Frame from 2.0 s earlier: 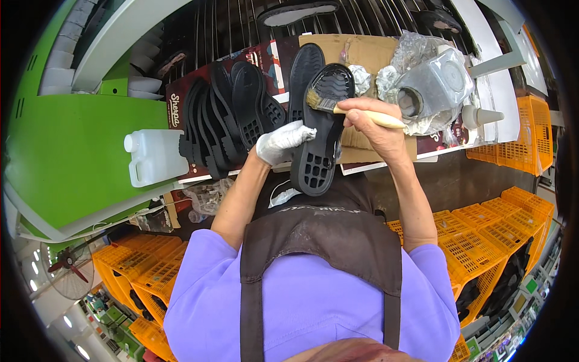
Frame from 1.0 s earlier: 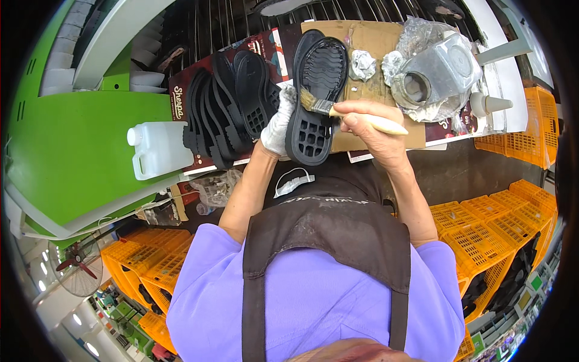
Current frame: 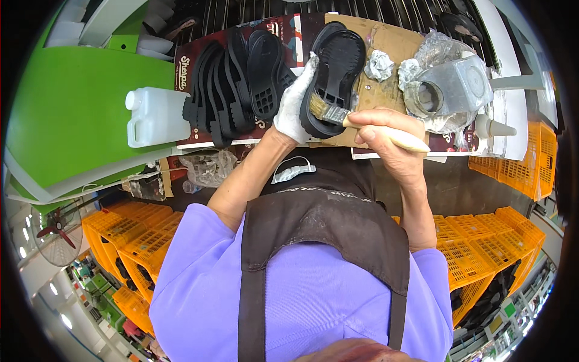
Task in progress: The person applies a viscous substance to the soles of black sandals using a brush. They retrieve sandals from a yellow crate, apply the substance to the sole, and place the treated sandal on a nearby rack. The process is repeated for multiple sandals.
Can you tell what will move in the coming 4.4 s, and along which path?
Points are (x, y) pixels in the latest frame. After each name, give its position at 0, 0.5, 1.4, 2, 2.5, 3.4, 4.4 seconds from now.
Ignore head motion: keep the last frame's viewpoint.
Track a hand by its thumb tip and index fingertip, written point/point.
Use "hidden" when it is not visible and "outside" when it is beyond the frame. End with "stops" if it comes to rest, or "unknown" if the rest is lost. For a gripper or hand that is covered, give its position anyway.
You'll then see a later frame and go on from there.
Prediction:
wooden-handled glue brush: (364, 125) (363, 127) (355, 132) (375, 136) (402, 131) (409, 109) (354, 142)
black rubber shoe sole: (334, 84) (341, 96) (343, 134) (346, 140) (345, 108) (350, 120) (331, 104)
left hand: (307, 62)/(341, 64) (328, 66)/(360, 74) (344, 117)/(354, 126) (338, 123)/(357, 123) (322, 74)/(356, 97) (331, 89)/(365, 111) (303, 85)/(335, 90)
right hand: (359, 131)/(353, 119) (362, 136)/(356, 131) (365, 150)/(349, 138) (386, 149)/(372, 145) (401, 151)/(399, 138) (402, 111)/(402, 99) (354, 155)/(346, 143)

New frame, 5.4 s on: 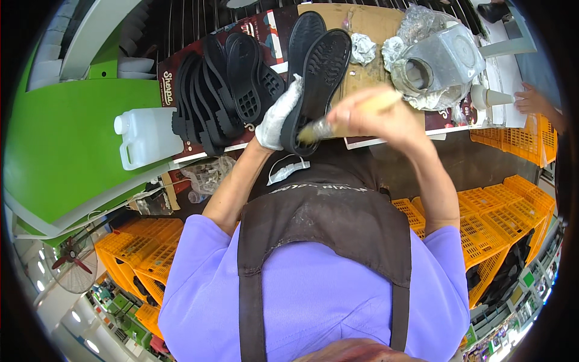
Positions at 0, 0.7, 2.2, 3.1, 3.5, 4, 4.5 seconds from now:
wooden-handled glue brush: (346, 119) (344, 148) (447, 127) (447, 105) (428, 83) (441, 100) (439, 107)
black rubber shoe sole: (301, 49) (301, 49) (301, 49) (296, 45) (290, 45) (318, 48) (311, 60)
right hand: (341, 116)/(333, 117) (345, 155)/(333, 146) (456, 129)/(449, 120) (446, 105)/(444, 99) (420, 79)/(422, 77) (434, 91)/(433, 93) (435, 114)/(432, 107)

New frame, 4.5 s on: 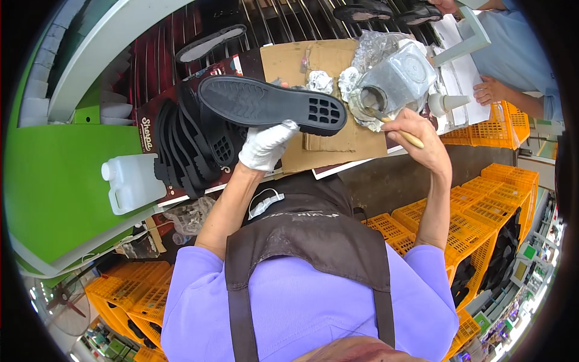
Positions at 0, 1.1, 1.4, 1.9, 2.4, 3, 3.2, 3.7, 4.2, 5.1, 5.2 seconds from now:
wooden-handled glue brush: (394, 127) (360, 126) (348, 130) (331, 138) (323, 143) (313, 152) (312, 153) (316, 145) (327, 121) (327, 115) (327, 115)
black rubber shoe sole: (273, 106) (296, 116) (293, 118) (297, 119) (302, 118) (310, 120) (311, 122) (313, 131) (315, 148) (302, 145) (300, 143)
left hand: (293, 124)/(283, 86) (328, 129)/(317, 91) (329, 135)/(319, 94) (322, 130)/(305, 86) (311, 110)/(317, 94) (334, 138)/(331, 125) (339, 148)/(336, 137) (339, 160)/(337, 151) (331, 186)/(343, 162) (303, 172)/(311, 144) (297, 164)/(308, 142)
right hand: (392, 134)/(388, 128) (340, 155)/(360, 116) (336, 159)/(345, 118) (315, 164)/(327, 128) (312, 164)/(318, 130) (303, 174)/(306, 138) (303, 175)/(304, 140) (315, 165)/(309, 135) (324, 134)/(318, 117) (324, 113)/(313, 109) (324, 115)/(315, 111)

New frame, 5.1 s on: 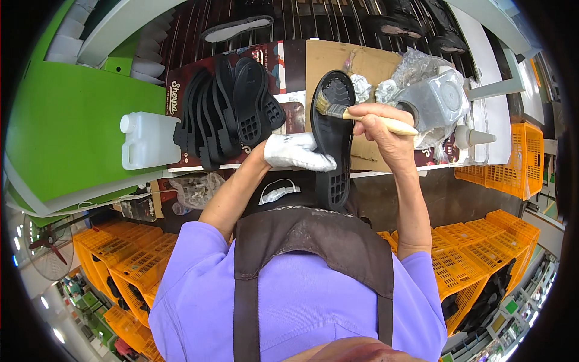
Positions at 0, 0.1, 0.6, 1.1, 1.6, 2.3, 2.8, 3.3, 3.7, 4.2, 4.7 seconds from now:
wooden-handled glue brush: (364, 118) (364, 118) (360, 126) (349, 138) (345, 152) (335, 163) (334, 168) (335, 165) (365, 167) (365, 142) (387, 124)
black rubber shoe sole: (333, 140) (332, 139) (325, 130) (316, 115) (311, 114) (320, 144) (321, 164) (324, 170) (322, 165) (330, 128) (328, 137)
left hand: (325, 168)/(338, 144) (321, 159)/(335, 141) (301, 124)/(332, 128) (287, 102)/(321, 106) (288, 99)/(314, 97) (310, 120)/(334, 123) (326, 159)/(335, 158) (316, 179)/(335, 163) (319, 138)/(331, 155) (304, 108)/(332, 112) (303, 115)/(333, 125)
right hand: (363, 115)/(352, 109) (361, 117)/(353, 111) (359, 124)/(347, 118) (344, 140)/(338, 130) (343, 154)/(333, 143) (349, 185)/(331, 157) (347, 191)/(330, 169) (347, 184)/(332, 172) (374, 179)/(362, 173) (362, 155)/(358, 143) (383, 131)/(382, 120)

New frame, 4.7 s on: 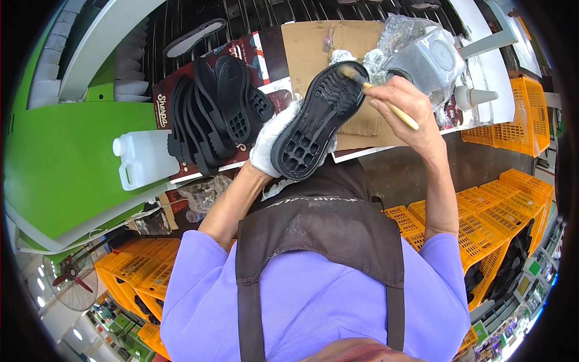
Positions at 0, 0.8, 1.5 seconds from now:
wooden-handled glue brush: (378, 96) (357, 102) (377, 94)
black rubber shoe sole: (319, 120) (307, 116) (310, 111)
left hand: (288, 102)/(322, 106) (275, 103)/(311, 104) (292, 115)/(314, 109)
right hand: (376, 104)/(371, 92) (358, 114)/(349, 107) (367, 83)/(364, 90)

